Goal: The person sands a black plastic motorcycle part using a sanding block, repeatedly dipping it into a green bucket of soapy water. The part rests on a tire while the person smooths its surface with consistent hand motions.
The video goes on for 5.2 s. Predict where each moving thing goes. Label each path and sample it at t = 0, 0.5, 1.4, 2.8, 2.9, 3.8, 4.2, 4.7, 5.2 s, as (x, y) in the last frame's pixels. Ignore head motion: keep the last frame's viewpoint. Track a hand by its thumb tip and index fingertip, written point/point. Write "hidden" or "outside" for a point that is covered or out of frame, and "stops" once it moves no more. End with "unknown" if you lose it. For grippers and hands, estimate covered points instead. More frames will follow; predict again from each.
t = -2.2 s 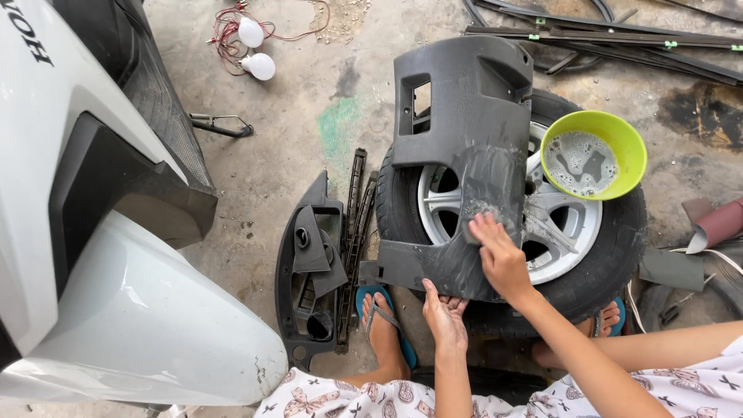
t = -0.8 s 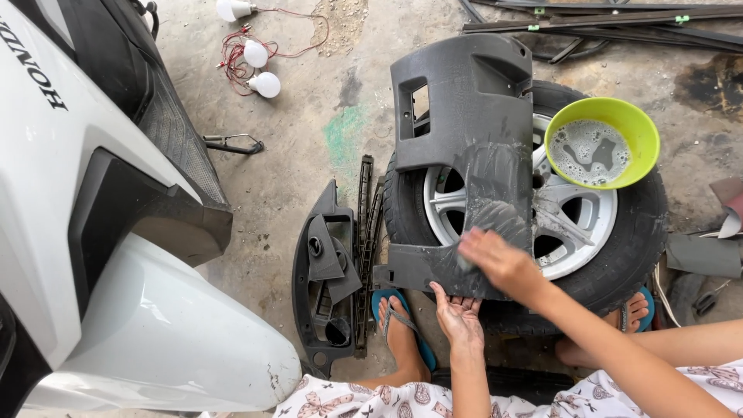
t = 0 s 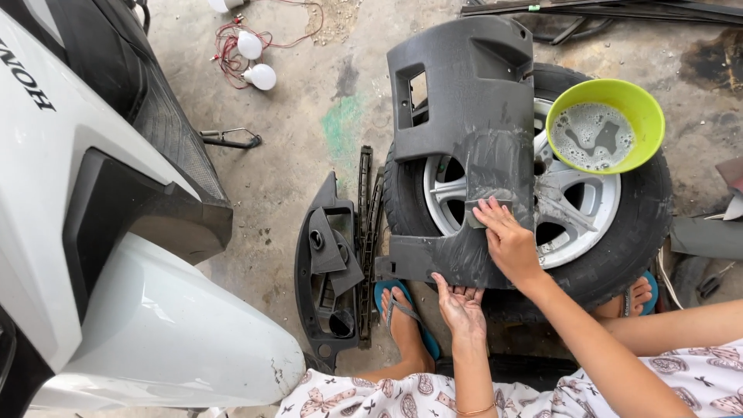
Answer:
dark gray plastic panel: (471, 149) (472, 153) (466, 158) (460, 160) stops
sandpaper-wrapped sanding block: (486, 212) (482, 265) (505, 268) (523, 245) (509, 267) (506, 274) (497, 276) (520, 240) (500, 262)
left hand: (431, 272)/(453, 273) (432, 273)/(457, 272) (429, 280)/(445, 270) (430, 283)/(444, 277) (430, 283)/(444, 275) (429, 282)/(443, 275) (427, 281)/(438, 278) (429, 281)/(440, 277) (428, 276)/(441, 271)
right hand: (489, 225)/(473, 211) (490, 282)/(464, 264) (522, 288)/(497, 265) (524, 266)/(520, 240) (519, 294)/(503, 266) (519, 294)/(497, 274) (509, 297)/(486, 279) (527, 257)/(513, 238) (506, 277)/(487, 263)

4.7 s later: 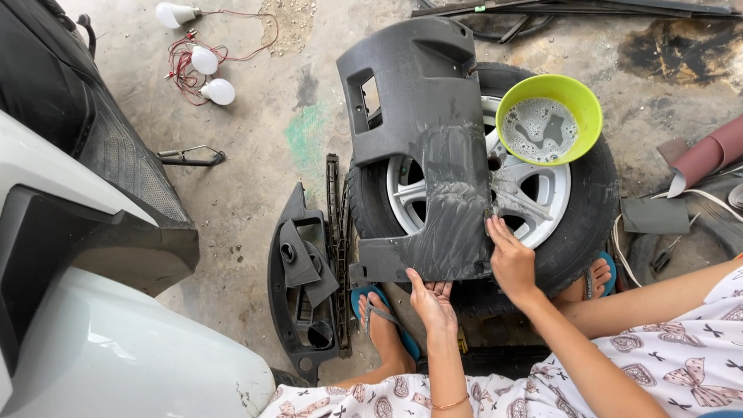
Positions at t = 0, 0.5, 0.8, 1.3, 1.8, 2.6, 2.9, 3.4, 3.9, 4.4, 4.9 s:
sandpaper-wrapped sanding block: (492, 223) (476, 246) (470, 268) (491, 188) (474, 200) (442, 215) (447, 260) (452, 268) (473, 247) (486, 219) (482, 213)
right hand: (500, 239)/(486, 222) (482, 260)/(463, 248) (490, 282)/(457, 269) (501, 206)/(491, 188) (475, 215)/(460, 201) (461, 221)/(425, 214) (448, 281)/(428, 268) (465, 285)/(439, 270) (476, 262)/(463, 244) (489, 238)/(484, 215) (481, 231)/(475, 209)

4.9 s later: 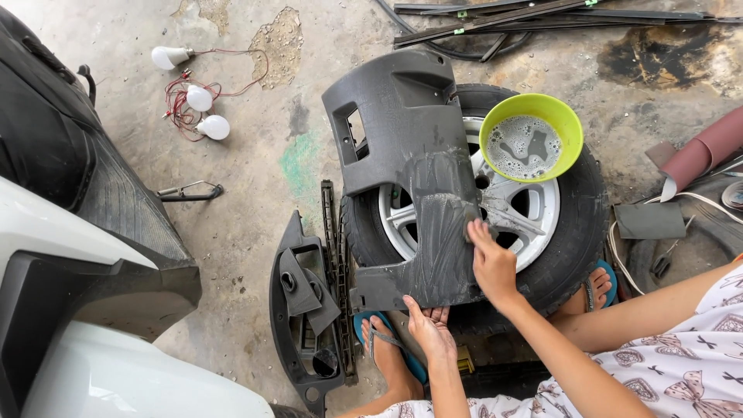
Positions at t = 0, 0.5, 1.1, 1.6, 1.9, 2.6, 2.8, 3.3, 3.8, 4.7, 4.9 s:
dark gray plastic panel: (417, 176) (412, 176) (408, 170) (404, 168) (405, 165) (400, 171) (402, 172) (399, 176) (402, 179) (401, 183) (398, 185)
sandpaper-wrapped sanding block: (477, 228) (456, 222) (428, 276) (424, 276) (420, 231) (433, 284) (460, 255) (467, 247) (463, 281) (433, 290) (428, 228)
left hand: (406, 300)/(416, 289) (402, 299)/(413, 288) (398, 294)/(413, 282) (396, 288)/(413, 279) (400, 287)/(417, 280) (396, 294)/(412, 307) (395, 296)/(412, 282) (393, 302)/(408, 288) (395, 303)/(411, 290) (393, 302)/(410, 314) (390, 304)/(405, 293)
right hand: (478, 246)/(470, 224) (460, 239)/(445, 226) (447, 282)/(410, 271) (429, 292)/(406, 281) (424, 242)/(403, 232) (439, 299)/(415, 283) (464, 269)/(449, 249) (472, 267)/(465, 241) (467, 299)/(453, 274) (430, 308)/(416, 292) (430, 245)/(411, 228)

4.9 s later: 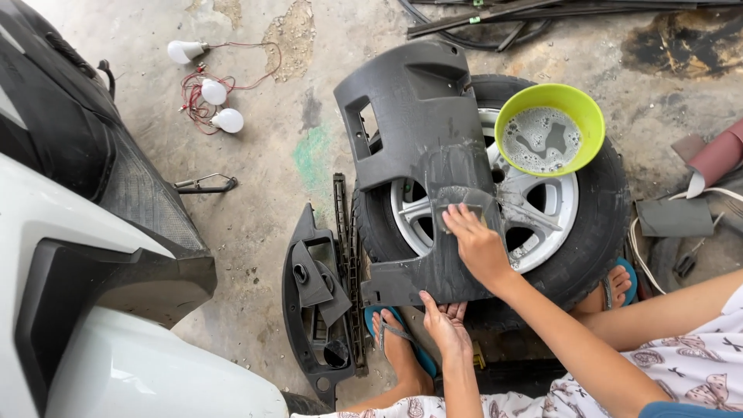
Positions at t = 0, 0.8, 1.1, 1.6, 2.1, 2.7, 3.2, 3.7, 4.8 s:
sandpaper-wrapped sanding block: (462, 216) (469, 206) (458, 172) (446, 192) (442, 224) (450, 238) (445, 230) (445, 185) (475, 170)
left hand: (421, 293)/(435, 282) (422, 281)/(385, 287) (426, 279)/(404, 264) (429, 272)/(404, 259) (428, 271)/(403, 259) (427, 270)/(403, 257) (427, 269)/(403, 258) (425, 270)/(399, 257) (447, 254)/(426, 247)
right hand: (464, 234)/(444, 216) (475, 220)/(455, 206) (462, 184)/(444, 169) (455, 201)/(427, 190) (461, 236)/(426, 230) (465, 251)/(435, 242) (469, 244)/(429, 233) (456, 194)/(429, 182) (481, 183)/(467, 164)

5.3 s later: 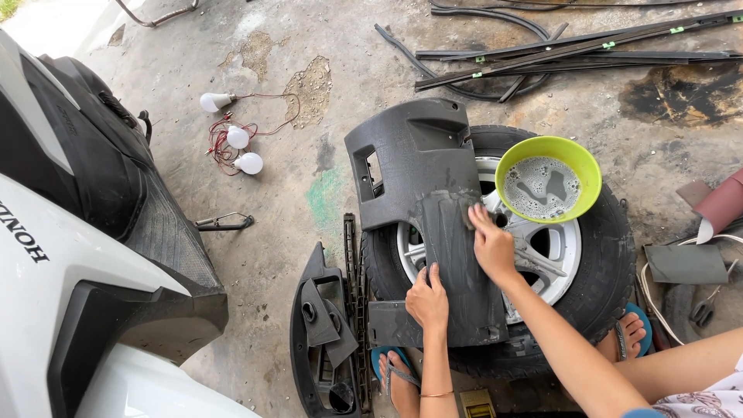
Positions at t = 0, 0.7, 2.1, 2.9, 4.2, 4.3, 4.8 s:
sandpaper-wrapped sanding block: (478, 215) (469, 209) (449, 242) (442, 222) stops
left hand: (436, 266)/(428, 272) (430, 269)/(430, 269) (402, 269)/(392, 263) (400, 270)/(379, 274) (410, 263)/(371, 265) (417, 264)/(373, 264) (414, 260)/(398, 259)
right hand: (479, 227)/(467, 208) (470, 221)/(456, 204) (453, 256)/(433, 244) (443, 236)/(427, 222) stops

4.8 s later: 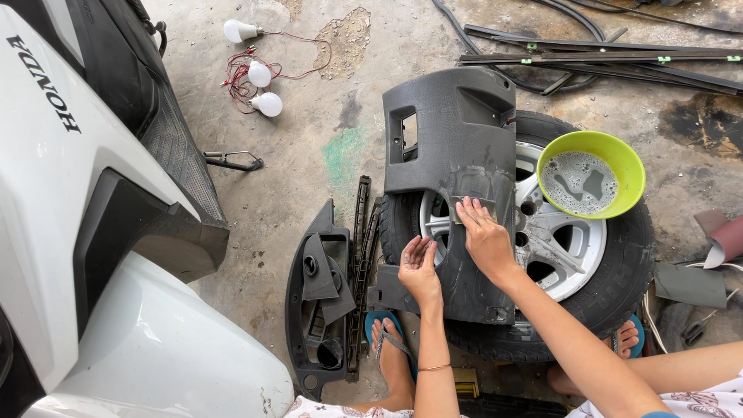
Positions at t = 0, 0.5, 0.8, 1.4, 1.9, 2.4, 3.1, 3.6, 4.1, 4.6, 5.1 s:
sandpaper-wrapped sanding block: (474, 210) (471, 256) (472, 221) (466, 251) (480, 198) (477, 234) (462, 198) (484, 224) (495, 268) (512, 292) (509, 252)
left hand: (437, 242)/(419, 238) (422, 241)/(426, 239) (429, 237)/(430, 241) (426, 244)/(427, 257) (465, 260)/(457, 268) (455, 268)/(459, 262) (442, 272)/(457, 277) (445, 275)/(457, 278) (449, 274)/(458, 276) (451, 275)/(462, 274) (463, 270)/(458, 266)
right hand: (471, 224)/(456, 206) (473, 275)/(453, 257) (475, 233)/(455, 219) (473, 265)/(452, 252) (478, 213)/(462, 193) (489, 256)/(461, 231) (466, 216)/(442, 202) (491, 237)/(466, 220) (503, 284)/(476, 268) (527, 312)/(498, 288) (520, 270)/(496, 251)

